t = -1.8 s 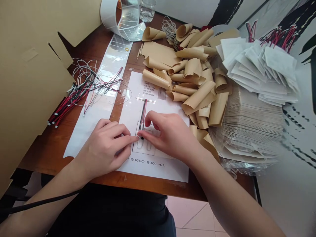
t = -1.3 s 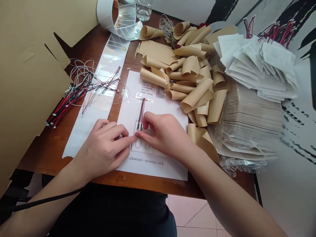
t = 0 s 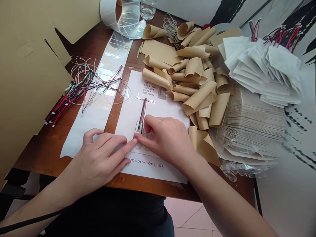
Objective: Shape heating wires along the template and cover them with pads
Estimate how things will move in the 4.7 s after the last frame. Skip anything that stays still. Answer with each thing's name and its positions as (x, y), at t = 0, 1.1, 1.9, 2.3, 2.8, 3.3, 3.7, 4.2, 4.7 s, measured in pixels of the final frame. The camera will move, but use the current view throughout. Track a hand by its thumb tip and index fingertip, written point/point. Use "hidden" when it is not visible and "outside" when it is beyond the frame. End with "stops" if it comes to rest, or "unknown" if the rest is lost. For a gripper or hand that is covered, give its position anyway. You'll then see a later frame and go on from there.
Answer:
white adhesive pad: (144, 148) (144, 148) (144, 148) (144, 148) (144, 148) (166, 144) (159, 142) (147, 144) (143, 142)
heating wire with red and black leads: (142, 120) (143, 119) (144, 123) (145, 123) (141, 136) stops
left hand: (127, 154)/(134, 141) (127, 141)/(138, 138) (133, 139)/(139, 141) (136, 140)/(141, 142) (144, 94)/(153, 98) (162, 122)/(174, 117) (156, 125)/(164, 132) (147, 124)/(151, 124) (141, 125)/(142, 123)
right hand: (138, 134)/(149, 134) (142, 129)/(154, 131) (164, 105)/(184, 126) (174, 100)/(192, 125) (171, 104)/(183, 124) (191, 89)/(182, 120) (198, 89)/(183, 114) (164, 115)/(174, 127) (139, 160)/(145, 145)

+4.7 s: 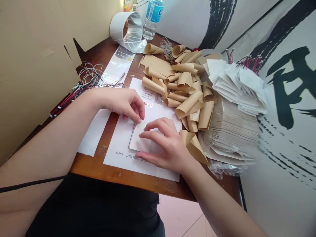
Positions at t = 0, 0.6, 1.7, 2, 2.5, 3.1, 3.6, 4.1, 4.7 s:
left hand: (139, 123)/(140, 122) (137, 123)/(137, 123) (134, 124)/(135, 120) (137, 127)/(136, 121) (136, 137)/(137, 123) (144, 128)/(138, 122) (143, 137)/(138, 124) (144, 134)/(138, 125) (139, 125)/(138, 121)
right hand: (136, 153)/(142, 140) (136, 148)/(133, 148) (134, 151)/(132, 144) (135, 149)/(133, 146) (135, 156)/(136, 160) (150, 135)/(147, 148) (152, 130)/(148, 142) (149, 131)/(147, 145) (151, 134)/(157, 153)

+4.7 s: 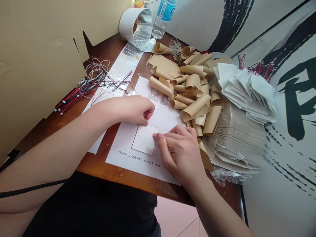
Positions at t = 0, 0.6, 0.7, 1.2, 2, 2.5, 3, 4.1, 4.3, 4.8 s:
heating wire with red and black leads: (150, 104) (150, 104) (150, 104) (150, 104) (150, 104) (150, 104) (150, 104) (150, 104) (150, 104) (145, 116)
left hand: (144, 125)/(143, 120) (150, 127)/(144, 119) (148, 129)/(144, 119) (148, 125)/(144, 119) (149, 125)/(144, 119) (148, 125)/(144, 119) (147, 125)/(143, 119) (141, 134)/(142, 123) (141, 129)/(142, 121) (139, 125)/(143, 119)
right hand: (157, 135)/(162, 155) (150, 149)/(155, 168) (149, 150)/(152, 168) (144, 145)/(146, 157) (140, 152)/(141, 158) (142, 148)/(142, 159) (152, 154)/(153, 170) (154, 137)/(146, 143) (151, 138)/(147, 142) (152, 136)/(146, 138)

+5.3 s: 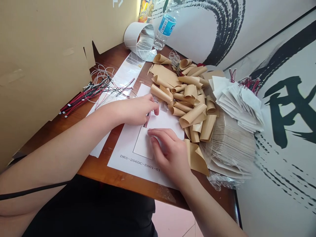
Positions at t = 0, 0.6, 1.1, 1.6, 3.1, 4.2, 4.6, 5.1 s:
white adhesive pad: (144, 143) (145, 143) (145, 144) (145, 144) (146, 145) (170, 118) (170, 117) (236, 95)
heating wire with red and black leads: (147, 120) (149, 119) (153, 117) (156, 116) (160, 119) (158, 93) (154, 89) (220, 77)
left hand: (147, 118)/(155, 116) (154, 116)/(156, 106) (149, 134)/(152, 124) (149, 134)/(150, 129) (152, 143)/(146, 139) (176, 107)/(167, 109) (176, 111)/(171, 114) (176, 87)/(163, 98)
right hand: (155, 139)/(147, 137) (154, 133)/(148, 131) (155, 130)/(154, 131) (154, 129)/(155, 132) (153, 134)/(160, 141) (165, 128)/(164, 129) (166, 128)/(164, 128) (239, 101)/(231, 117)

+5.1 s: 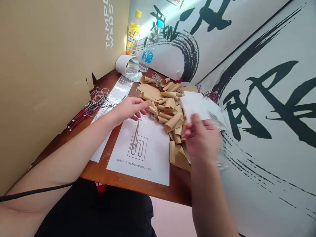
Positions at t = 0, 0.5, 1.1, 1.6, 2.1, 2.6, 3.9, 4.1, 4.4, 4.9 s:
white adhesive pad: (194, 107) (213, 112) (212, 107) stops
flat pad with brown paper backing: (150, 91) (150, 91) (150, 91) (150, 91) (150, 91) hidden (146, 89) (151, 88) (153, 88) (162, 65)
left hand: (154, 104)/(148, 111) (151, 124)/(147, 125) (120, 100)/(121, 101) (115, 101)/(119, 99) (114, 93)/(113, 83) (120, 95)/(118, 90) (141, 105)/(144, 104) (143, 108)/(144, 108) (142, 108)/(145, 108) (143, 110)/(149, 110)
right hand: (191, 111)/(193, 121) (231, 108)/(236, 117) (168, 112)/(176, 134) (149, 124)/(151, 130) (156, 88)/(155, 88) unknown

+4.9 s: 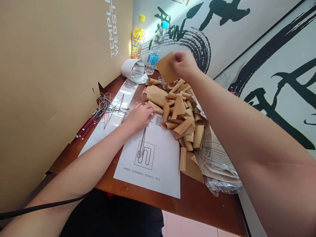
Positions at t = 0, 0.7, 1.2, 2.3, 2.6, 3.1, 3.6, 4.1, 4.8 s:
flat pad with brown paper backing: (169, 68) (166, 121) (200, 115) (159, 155) (157, 158) stops
left hand: (150, 115)/(156, 115) (160, 111)/(154, 117) (156, 126)/(163, 120) (150, 141)/(149, 141) (146, 144)/(146, 142) (144, 144)/(145, 140) (143, 144)/(143, 139) (142, 147)/(143, 141) (148, 158)/(151, 152)
right hand: (169, 60)/(169, 65) (170, 122)/(173, 118) (206, 118)/(207, 116) (157, 148)/(163, 149) (152, 153)/(164, 155) (154, 153)/(164, 156) (154, 152)/(163, 155) (154, 151)/(161, 155) (156, 159)/(167, 153)

